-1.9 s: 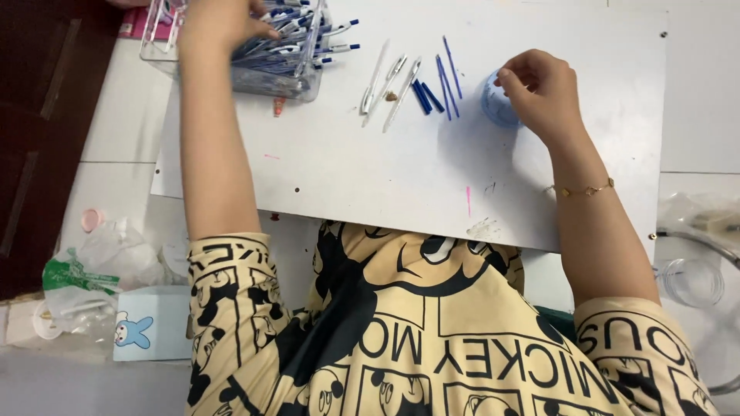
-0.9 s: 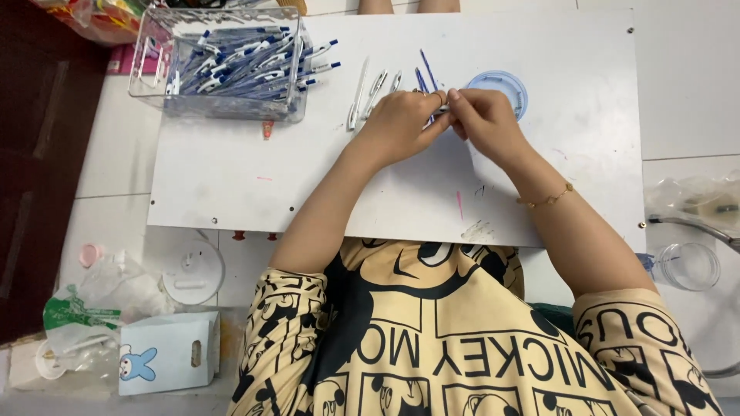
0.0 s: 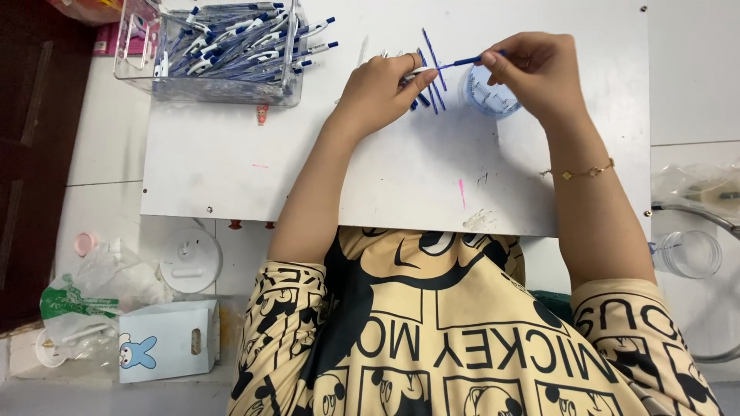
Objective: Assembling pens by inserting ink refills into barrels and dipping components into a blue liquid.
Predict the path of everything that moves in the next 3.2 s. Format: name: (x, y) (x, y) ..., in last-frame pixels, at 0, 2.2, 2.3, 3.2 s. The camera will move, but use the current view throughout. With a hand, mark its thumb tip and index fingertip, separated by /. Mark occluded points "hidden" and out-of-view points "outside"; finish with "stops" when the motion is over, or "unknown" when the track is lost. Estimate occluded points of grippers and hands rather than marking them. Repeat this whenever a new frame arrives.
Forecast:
clear pen barrel with white clip: (414, 74) hidden (368, 40) (365, 44)
thin blue ink refill: (445, 66) (464, 63) (471, 51) (434, 79)
dark blue pen plunger tube: (476, 59) (491, 51) (503, 43) (456, 113)
left hand: (433, 73)/(412, 90) (367, 37)/(358, 44) (371, 40)/(362, 37) (369, 49)/(353, 58)
right hand: (479, 55)/(484, 60) (505, 36)/(492, 46) (497, 46)/(496, 42) (440, 122)/(451, 105)

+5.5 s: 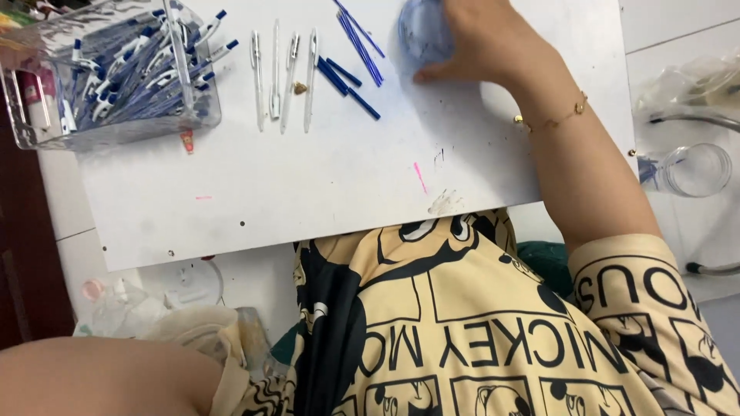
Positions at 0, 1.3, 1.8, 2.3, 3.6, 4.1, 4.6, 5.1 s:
clear pen barrel with white clip: hidden hidden hidden (204, 74) (291, 25) (371, 17) (333, 63) (332, 48)
left hand: (308, 174)/(302, 149) (192, 227)/(199, 194) unknown
right hand: (423, 85)/outside (375, 138)/(390, 131) (395, 132)/(417, 118) (352, 69)/(345, 26) outside unknown

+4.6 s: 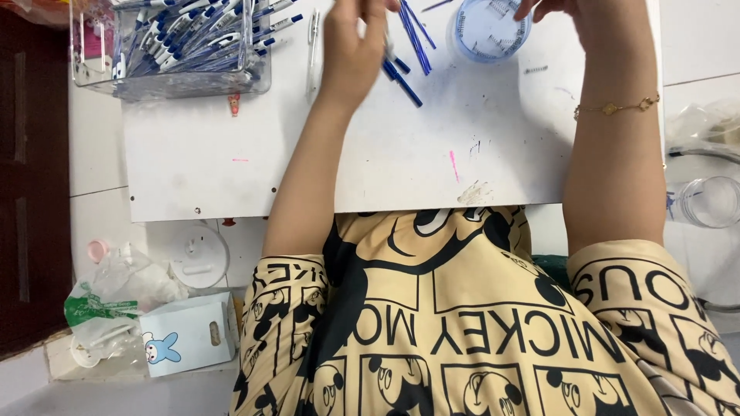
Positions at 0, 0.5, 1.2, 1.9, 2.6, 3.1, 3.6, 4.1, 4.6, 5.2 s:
clear pen barrel with white clip: (387, 40) (385, 29) (382, 18) (367, 31) hidden hidden hidden (328, 92) stops
thin blue ink refill: hidden hidden hidden hidden (421, 19) (404, 24) (387, 30) (412, 13) stops
left hand: outside (425, 25)/(421, 28) (372, 32)/(365, 32) (377, 29)/(367, 43) outside unknown

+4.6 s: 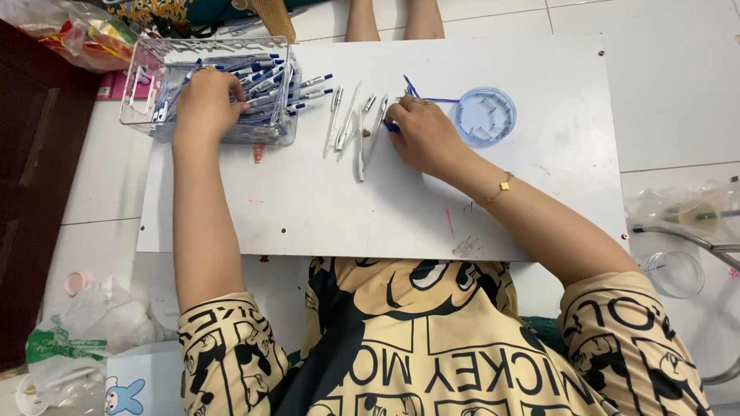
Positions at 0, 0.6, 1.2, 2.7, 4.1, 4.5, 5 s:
clear pen barrel with white clip: hidden (338, 96) (335, 80) (418, 92) (428, 103) (465, 103) (372, 57)
thin blue ink refill: hidden hidden hidden (471, 86) (495, 99) (507, 103) (474, 98)
left hand: (247, 107)/(241, 102) (335, 95)/(329, 84) (309, 94)/(324, 86) (412, 97)/(420, 90) (415, 94)/(426, 96) (452, 92)/(456, 98) (367, 62)/(364, 55)
right hand: (398, 131)/(395, 123) (410, 136)/(411, 125) (422, 133)/(423, 124) (508, 53)/(524, 74) (494, 102)/(489, 100) (496, 103)/(507, 106) (494, 91)/(502, 97)

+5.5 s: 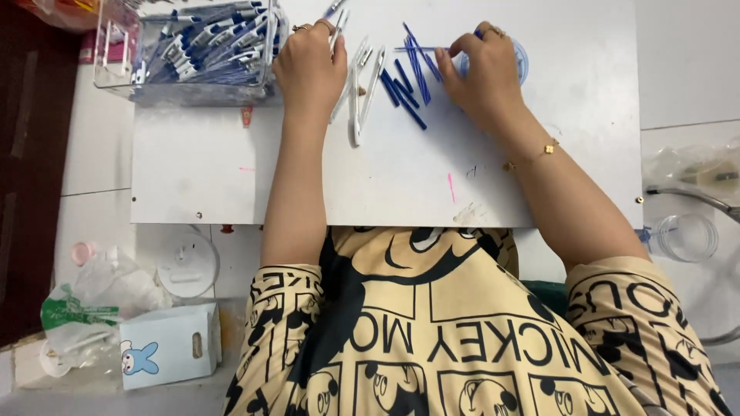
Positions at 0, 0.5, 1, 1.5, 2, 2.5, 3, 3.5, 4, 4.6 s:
clear pen barrel with white clip: (338, 35) (341, 62) (346, 93) stops
thin blue ink refill: (445, 52) (445, 87) hidden hidden hidden hidden hidden hidden hidden hidden
left hand: (338, 42)/(331, 36) (343, 61)/(329, 68) (309, 25)/(296, 39) (259, 49)/(242, 47) (257, 59)/(252, 55) (252, 59)/(253, 59) (261, 58)/(251, 59) (248, 62)/(252, 55) (256, 58)/(252, 57) (259, 58)/(258, 61)
right hand: (438, 50)/(452, 54) (485, 43)/outside (427, 96)/(418, 88) (409, 105)/(414, 85) (418, 106)/(419, 85) stops

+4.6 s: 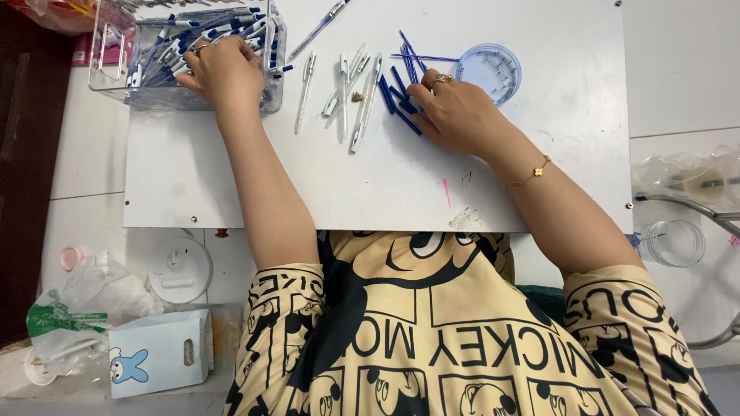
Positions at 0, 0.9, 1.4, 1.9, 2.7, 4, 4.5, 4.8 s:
clear pen barrel with white clip: hidden hidden (229, 17) (412, 67) (387, 69) (412, 74) (403, 71) (402, 70)
left hand: (255, 59)/(254, 62) (259, 56)/(246, 68) (234, 3)/(211, 15) (426, 71)/(428, 82) (419, 63)/(421, 71) (441, 71)/(457, 76) (420, 66)/(447, 67) (424, 60)/(448, 60)
right hand: (415, 114)/(417, 94) (415, 115)/(417, 95) (415, 108)/(421, 90) (438, 66)/(449, 83) (478, 55)/(487, 52) (534, 41)/(526, 41) (536, 32)/(530, 35) (529, 27)/(540, 38)

